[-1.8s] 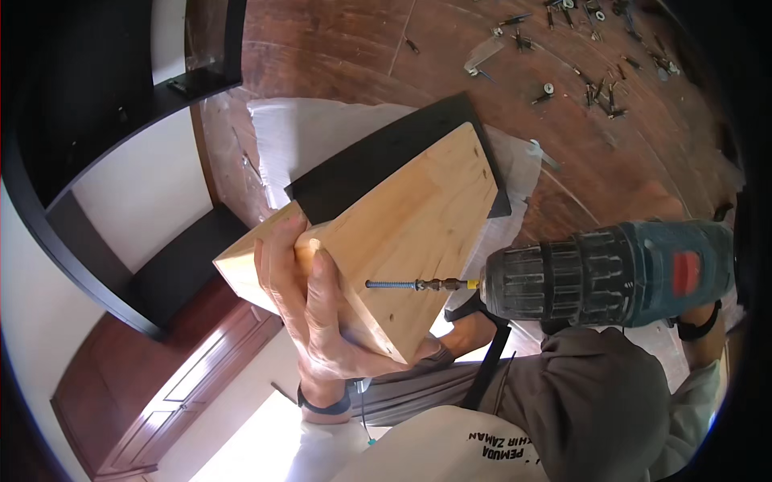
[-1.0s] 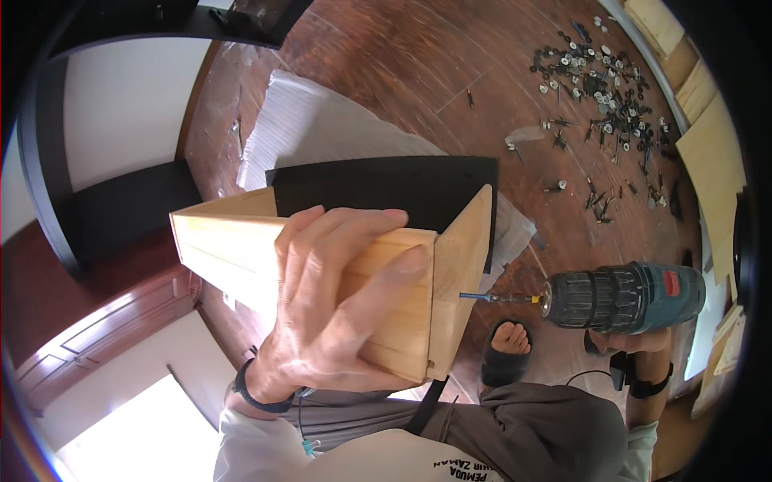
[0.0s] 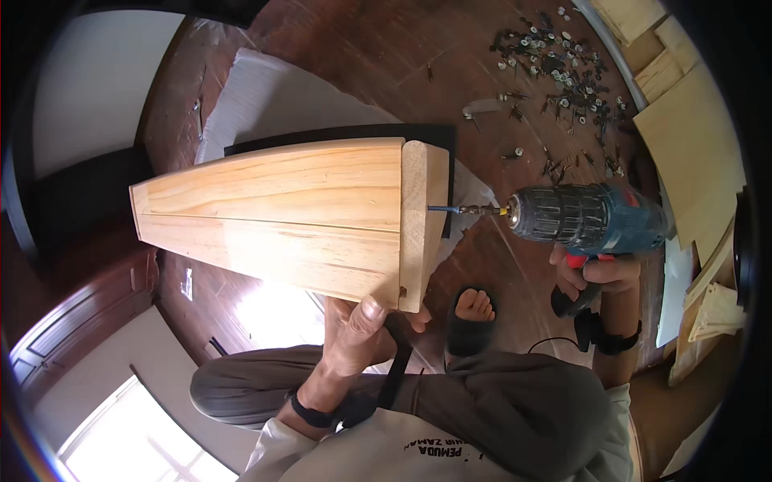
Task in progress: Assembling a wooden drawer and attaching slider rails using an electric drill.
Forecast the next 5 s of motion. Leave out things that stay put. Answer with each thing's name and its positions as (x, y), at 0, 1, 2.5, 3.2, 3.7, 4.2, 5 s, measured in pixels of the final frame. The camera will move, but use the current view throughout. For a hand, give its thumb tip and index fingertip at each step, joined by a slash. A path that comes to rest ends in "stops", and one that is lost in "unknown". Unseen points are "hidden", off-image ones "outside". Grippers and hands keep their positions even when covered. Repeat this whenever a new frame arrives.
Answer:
wooden drawer with black front: (314, 217) (368, 215) (406, 236) (355, 219) (339, 213) stops
blue cordless drill: (597, 221) (588, 237) (565, 292) stops
blue screw: (443, 208) (432, 212) (465, 299) (440, 257) (435, 253) (426, 253) (428, 254)
left hand: (377, 301)/(404, 281) (433, 193)/(401, 133) (349, 345)/(292, 302) (365, 163)/(351, 133) (387, 162)/(348, 133) (390, 161)/(349, 134) (374, 156)/(350, 136)
right hand: (596, 278)/(555, 252) (585, 292)/(561, 255) (469, 302)/(463, 287) (458, 265)/(457, 247) (454, 258)/(456, 241) (426, 255)/(441, 243) (423, 264)/(439, 246)

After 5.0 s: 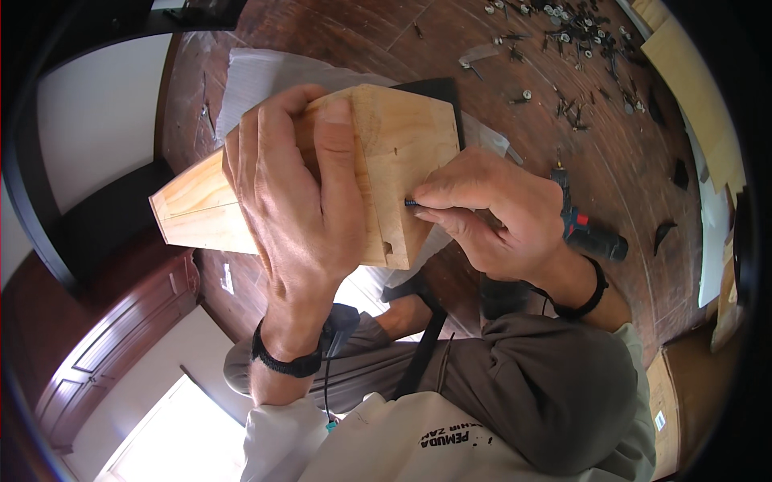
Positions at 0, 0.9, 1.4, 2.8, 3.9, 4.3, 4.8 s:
wooden drawer with black front: (326, 181) (298, 186) (286, 188) (301, 187) (291, 192) stops
blue screw: (413, 202) (422, 193) (394, 68) (471, 188) (441, 198) stops
left hand: (338, 112)/(318, 100) (335, 107)/(323, 97) (340, 100)/(328, 94) (358, 131)/(321, 99) (362, 128)/(320, 100) (350, 118)/(328, 96) (338, 113)/(332, 101)
right hand: (417, 216)/(429, 194) (439, 194)/(450, 181) (402, 43)/(394, 64) (474, 194)/(483, 170) (442, 217)/(445, 199) (452, 209)/(446, 195) (447, 215)/(445, 199)

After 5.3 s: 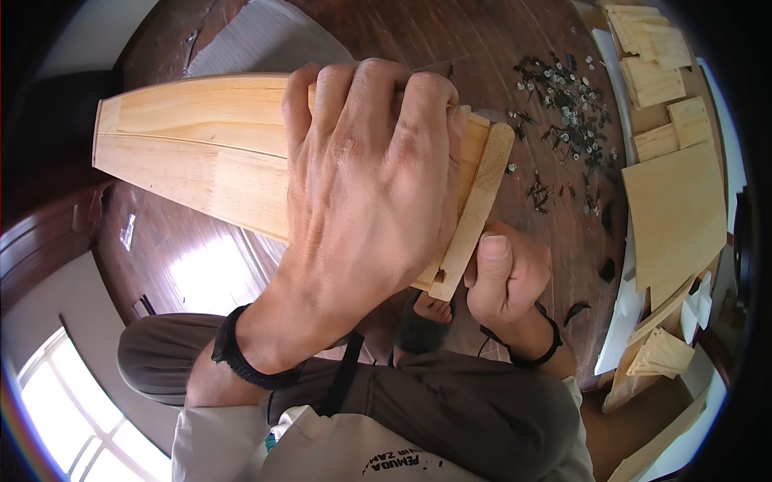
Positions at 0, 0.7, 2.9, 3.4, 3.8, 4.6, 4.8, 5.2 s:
wooden drawer with black front: (296, 169) (307, 169) (392, 179) (400, 180) (397, 184) (404, 186) (403, 188) (426, 187)
blue cordless drill: (505, 317) (505, 317) (567, 303) (566, 300) (566, 300) (558, 301) (554, 302) (563, 309)
blue screw: (493, 253) (494, 260) (483, 248) (491, 246) (497, 243) (458, 243) (445, 245) (489, 248)
left hand: (446, 117)/(442, 102) (441, 117)/(431, 104) (478, 149)/(419, 99) (480, 148)/(424, 98) (480, 146)/(423, 95) (481, 144)/(422, 91) (480, 143)/(420, 90) (488, 140)/(431, 91)
right hand: (463, 242)/(467, 255) (495, 236)/(472, 261) (549, 342)/(567, 288) (544, 327)/(568, 283) (545, 321)/(564, 279) (545, 302)/(550, 275) (545, 304)/(552, 274) (550, 299)/(556, 266)

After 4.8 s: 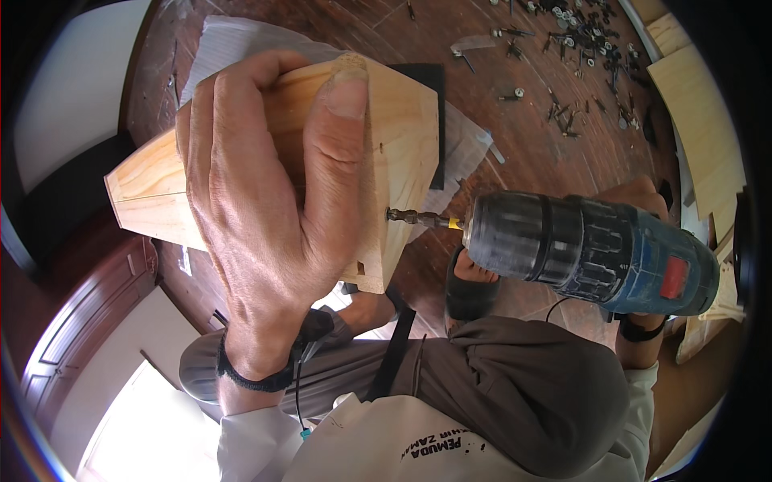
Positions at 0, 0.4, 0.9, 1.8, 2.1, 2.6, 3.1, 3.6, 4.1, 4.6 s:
wooden drawer with black front: (296, 175) (324, 162) (382, 147) (256, 164) (227, 178) (219, 169) (279, 180) (273, 187) (314, 166) (338, 162)
blue cordless drill: (594, 249) (603, 262) (553, 247) (534, 237) stops
blue screw: (388, 214) (413, 212) (396, 203) stops
blue screw: hidden hidden hidden hidden hidden hidden (517, 132) (504, 143) (508, 149) (498, 143)
left hand: (346, 88)/(293, 62) (355, 78)/(305, 56) (315, 71)/(304, 77) (287, 71)/(311, 71) (373, 75)/(347, 85) (429, 73)/(392, 86) (389, 74)/(355, 98) (384, 65)/(351, 95) (367, 44)/(343, 93) (341, 31)/(337, 78)
right hand: (593, 248)/(596, 209) (595, 242)/(596, 198) (549, 245)/(548, 221) (587, 64)/(595, 64) (566, 50)/(578, 49) (592, 95)/(592, 80) (523, 135)/(520, 128) (509, 146)/(507, 143) (520, 171)/(522, 153) (542, 238)/(543, 203)

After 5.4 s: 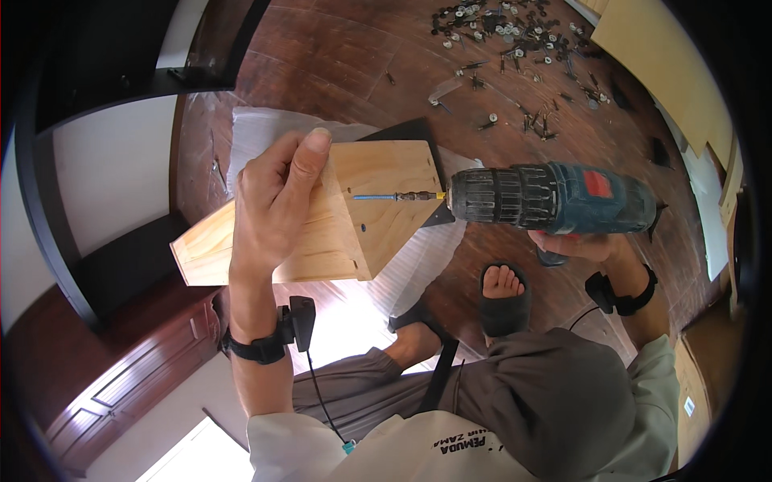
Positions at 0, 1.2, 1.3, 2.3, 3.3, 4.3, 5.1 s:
wooden drawer with black front: (326, 211) (325, 216) (323, 217) (322, 220) (325, 224) (306, 219) (296, 218)
blue cordless drill: (561, 200) (554, 164) (546, 163) (561, 165) (551, 164) (585, 157) (595, 228)
blue screw: (374, 196) (382, 190) (380, 191) (388, 189) (386, 193) hidden hidden
left hand: (322, 136)/(313, 168) (330, 136)/(325, 167) (330, 136)/(325, 167) (328, 131)/(324, 176) (325, 131)/(332, 163) (302, 153)/(305, 149) (290, 268)/(253, 182)
right hand: (541, 240)/(532, 218) (552, 207)/(536, 182) (552, 207)/(536, 180) (579, 203)/(567, 175) (564, 198)/(549, 166) (578, 185)/(580, 162) (603, 248)/(614, 215)

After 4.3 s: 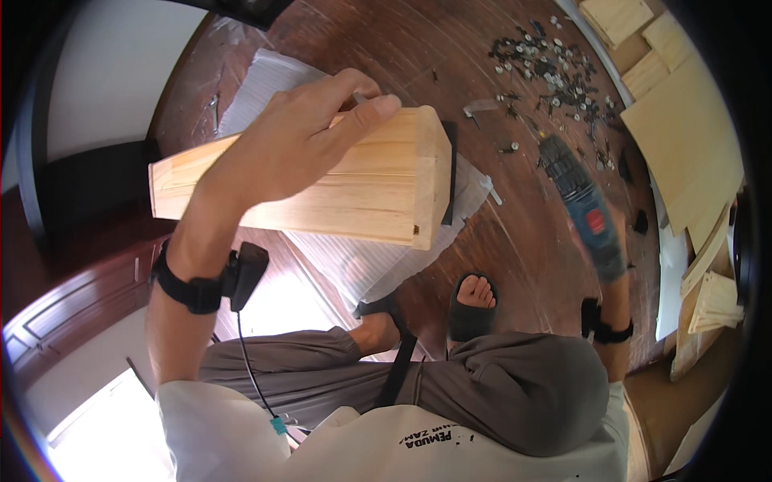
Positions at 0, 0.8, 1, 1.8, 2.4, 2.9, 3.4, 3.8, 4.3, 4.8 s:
wooden drawer with black front: (320, 178) (320, 166) (318, 167) (332, 154) (230, 103) (161, 102) (173, 141) (199, 180) (230, 190) (230, 190)
blue cordless drill: (584, 205) (565, 267) (560, 263) (567, 273) stops
left hand: (382, 105)/(366, 105) (287, 224)/(292, 118) (300, 222)/(305, 113) (357, 120)/(352, 76) (72, 111)/(100, 91) (40, 195)/(52, 168) (113, 237)/(115, 228) (182, 298)/(187, 286) (131, 384)/(133, 371) (23, 154)/(41, 169)
right hand: (568, 226)/(575, 207) (566, 287)/(583, 261) (564, 290)/(577, 264) (494, 250)/(497, 232) (513, 267)/(514, 252) (532, 244)/(535, 226) (539, 242)/(540, 228) (554, 278)/(552, 267) (606, 464)/(600, 451) unknown

